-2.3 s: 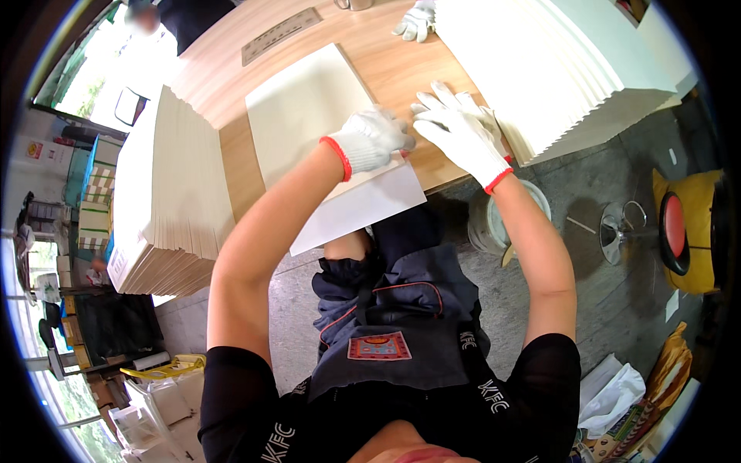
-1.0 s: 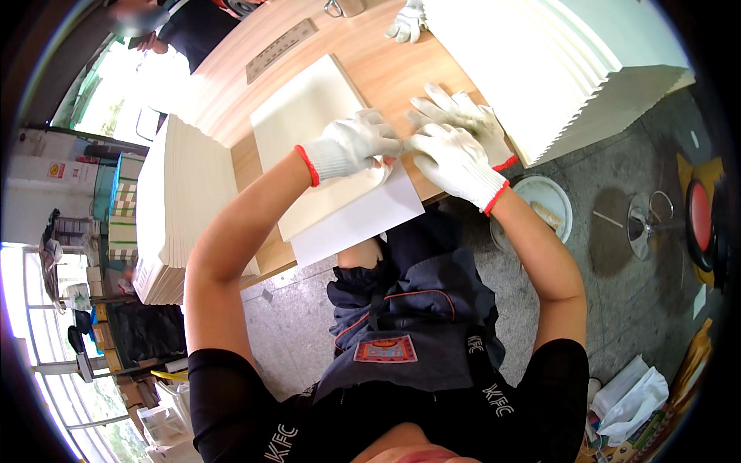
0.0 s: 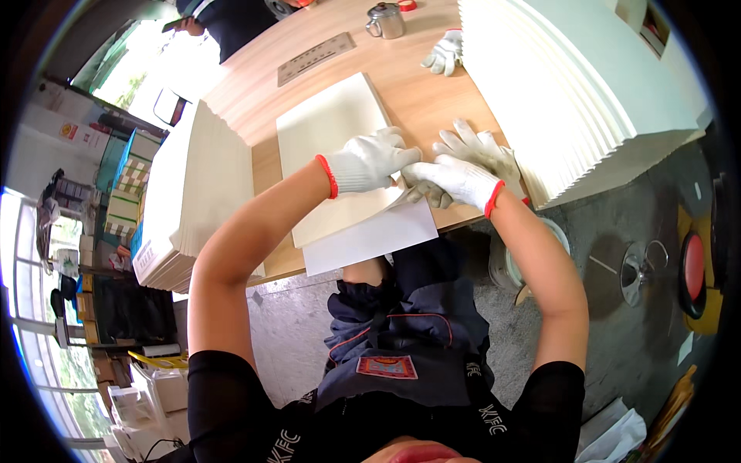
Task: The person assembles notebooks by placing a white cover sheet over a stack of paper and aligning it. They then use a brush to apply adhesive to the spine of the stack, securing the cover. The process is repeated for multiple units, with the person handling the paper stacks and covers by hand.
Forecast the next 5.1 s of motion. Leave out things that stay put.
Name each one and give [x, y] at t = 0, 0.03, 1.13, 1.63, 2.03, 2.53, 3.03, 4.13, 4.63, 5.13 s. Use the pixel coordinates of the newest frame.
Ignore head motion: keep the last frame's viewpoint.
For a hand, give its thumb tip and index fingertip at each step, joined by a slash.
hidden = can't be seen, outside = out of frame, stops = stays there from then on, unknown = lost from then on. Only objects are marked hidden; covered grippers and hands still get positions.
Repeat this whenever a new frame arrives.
cream paper pad: [330, 137] [330, 138] [321, 155] [314, 149] [330, 148] [320, 115] [289, 108] [304, 109] [323, 127] [361, 147]
loose cream paper sheet: hidden hidden [330, 211] [330, 211] [330, 211] [330, 211] [338, 172] [582, 18] [572, 27] [572, 27]
left hand: [391, 183]/[404, 166] [391, 183]/[403, 164] [339, 216]/[357, 202] [272, 228]/[303, 218] [275, 195]/[303, 193] [278, 179]/[293, 164] [274, 197]/[277, 199] [279, 203]/[286, 199] [288, 202]/[280, 178] [328, 196]/[313, 185]
right hand: [404, 175]/[410, 194] [402, 171]/[408, 192] [381, 146]/[383, 156] [387, 136]/[389, 146] [408, 139]/[407, 144] [398, 142]/[416, 128] [392, 148]/[411, 122] [639, 51]/[649, 45] [463, 143]/[483, 105] [433, 166]/[445, 159]

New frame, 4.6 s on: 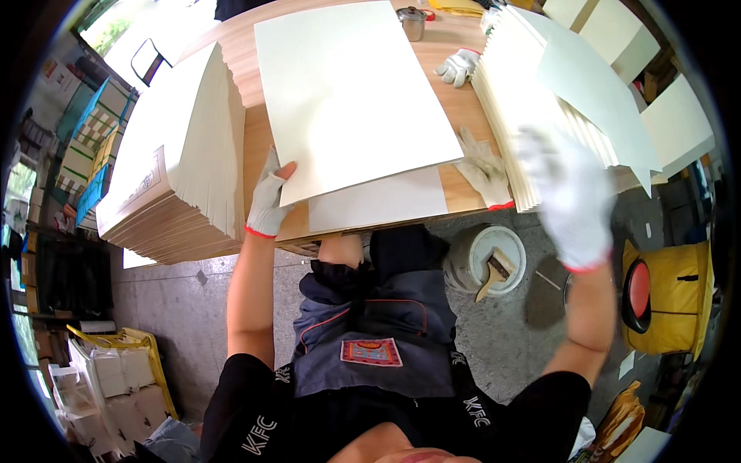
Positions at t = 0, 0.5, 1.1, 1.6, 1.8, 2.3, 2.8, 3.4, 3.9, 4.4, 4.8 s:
cream paper pad: [347, 98] [375, 128] [367, 124] [366, 129] [366, 128] [365, 128] [367, 128] [366, 128] [368, 120] stops
brown printed spine strip with white back: [380, 203] [380, 203] [380, 203] [380, 203] [380, 203] [380, 203] [380, 203] [380, 203] [380, 203] [384, 207] [378, 173]
left hand: [296, 164]/[287, 138] [330, 168]/[311, 155] [334, 212]/[308, 176] [325, 218]/[305, 188] [325, 219]/[306, 189] [327, 218]/[307, 196] [325, 218]/[306, 195] [327, 217]/[309, 189] [337, 222]/[323, 190] [341, 218]/[345, 202] [336, 178]/[320, 179]
right hand: [519, 142]/[527, 120] [438, 161]/[446, 158] [440, 150]/[451, 146] [435, 199]/[450, 170] [435, 198]/[451, 170] [437, 199]/[453, 171] [437, 198]/[451, 170] [436, 198]/[454, 170] [437, 196]/[453, 169] [423, 179]/[427, 163] [414, 163]/[432, 161]

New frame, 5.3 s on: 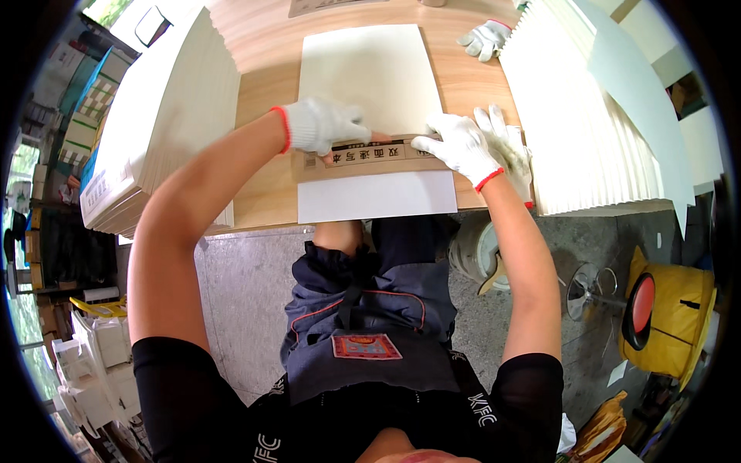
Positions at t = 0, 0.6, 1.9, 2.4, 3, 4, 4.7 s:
cream paper pad: [368, 90] [368, 90] [368, 90] [368, 89] [383, 65] [128, 115] [114, 109]
brown printed spine strip with white back: [373, 157] [363, 158] [380, 152] [371, 151] [398, 119] [123, 165] [82, 218]
stained white glove with red cuff: [507, 148] [415, 168] [526, 149] [516, 153] stops
left hand: [325, 162]/[382, 135] [336, 155]/[391, 158] [373, 178]/[402, 164] [297, 172]/[310, 166] [324, 111]/[333, 111] [97, 185]/[101, 178] [405, 48]/[390, 1]
right hand: [416, 142]/[436, 141] [429, 167]/[425, 161] [493, 141]/[474, 112] [447, 165]/[430, 146] [453, 82]/[441, 85] [177, 80]/[201, 79] [353, 207]/[356, 192]

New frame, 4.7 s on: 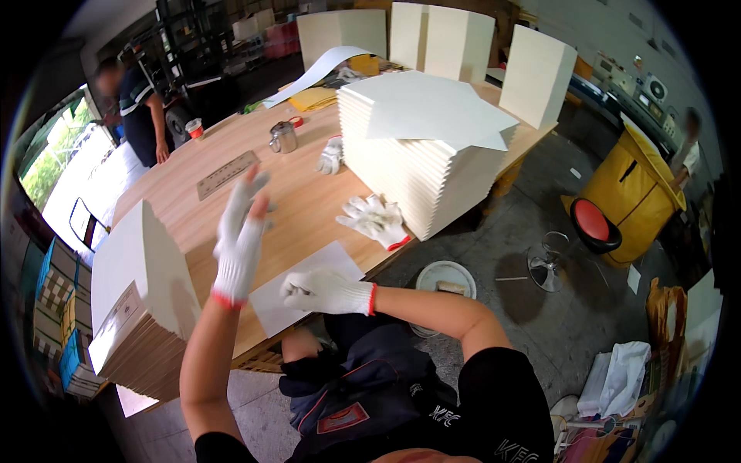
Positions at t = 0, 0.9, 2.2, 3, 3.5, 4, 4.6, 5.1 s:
cream paper pad: [388, 130] [388, 130] [388, 130] [398, 116] [400, 114] [399, 114] [395, 115] [391, 114]
left hand: [266, 196]/[253, 173] [400, 127]/[398, 134] [406, 128]/[421, 132] [404, 133]/[412, 137] [410, 121]/[416, 123] [405, 120]/[410, 123] [416, 124]/[411, 130] [369, 112]/[371, 116]
right hand: [291, 302]/[290, 295] [378, 302]/[375, 304] [471, 189]/[465, 180] [458, 172]/[455, 149] [439, 174]/[437, 151] [456, 173]/[449, 145] [462, 168]/[458, 148] [531, 138]/[509, 159]

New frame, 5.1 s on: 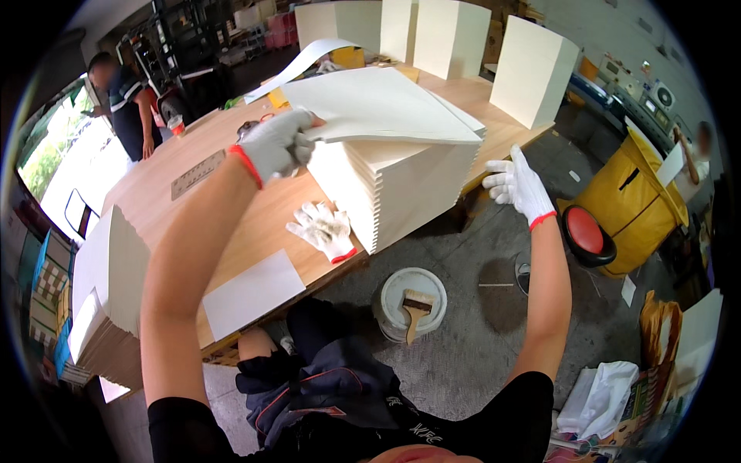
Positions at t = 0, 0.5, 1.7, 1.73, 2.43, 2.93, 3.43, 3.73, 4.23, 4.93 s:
loose cream paper sheet: [376, 104] [250, 196] [236, 248] stops
cream paper pad: [380, 111] [251, 203] [237, 251] [237, 251] [237, 250] stops
left hand: [313, 119]/[314, 123] [194, 229]/[198, 208] [213, 296]/[212, 302] [213, 297]/[212, 304] [213, 296]/[212, 305] [235, 326]/[210, 305] [232, 327]/[209, 303] [231, 326]/[207, 301] [219, 285]/[201, 277] [231, 327]/[211, 307]
right hand: [514, 145]/[488, 167] [341, 210]/[334, 201] [288, 238]/[296, 235] [289, 239]/[297, 235] [291, 240]/[299, 237] [308, 273]/[303, 243] [304, 271]/[303, 245] [305, 277]/[304, 247] [291, 265]/[303, 239] [305, 278]/[306, 249]

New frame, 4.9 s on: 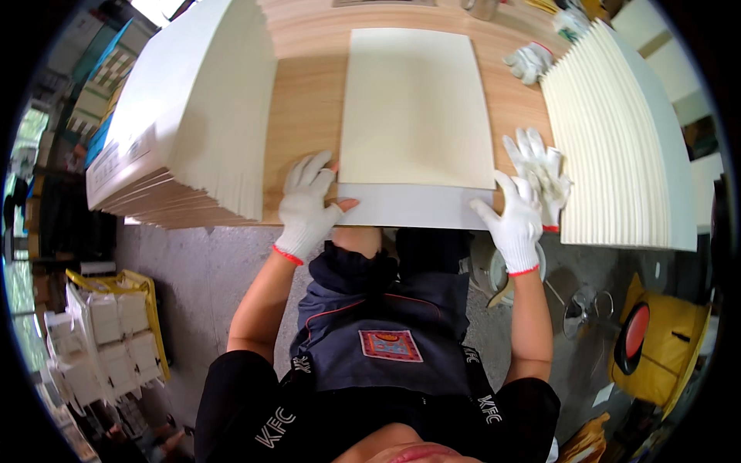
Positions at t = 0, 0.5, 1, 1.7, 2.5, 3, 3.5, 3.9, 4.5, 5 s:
left hand: [349, 204]/[334, 167] [350, 203]/[332, 169] [347, 203]/[331, 163] [349, 202]/[331, 160] [354, 110]/[338, 101] [357, 114]/[339, 100] [341, 200]/[328, 168] [343, 201]/[331, 181] stops
right hand: [477, 204]/[500, 175] [477, 204]/[497, 174] [475, 204]/[494, 174] [477, 203]/[498, 173] [467, 103]/[486, 92] [470, 105]/[490, 91] [485, 203]/[503, 178] [482, 202]/[496, 177] stops

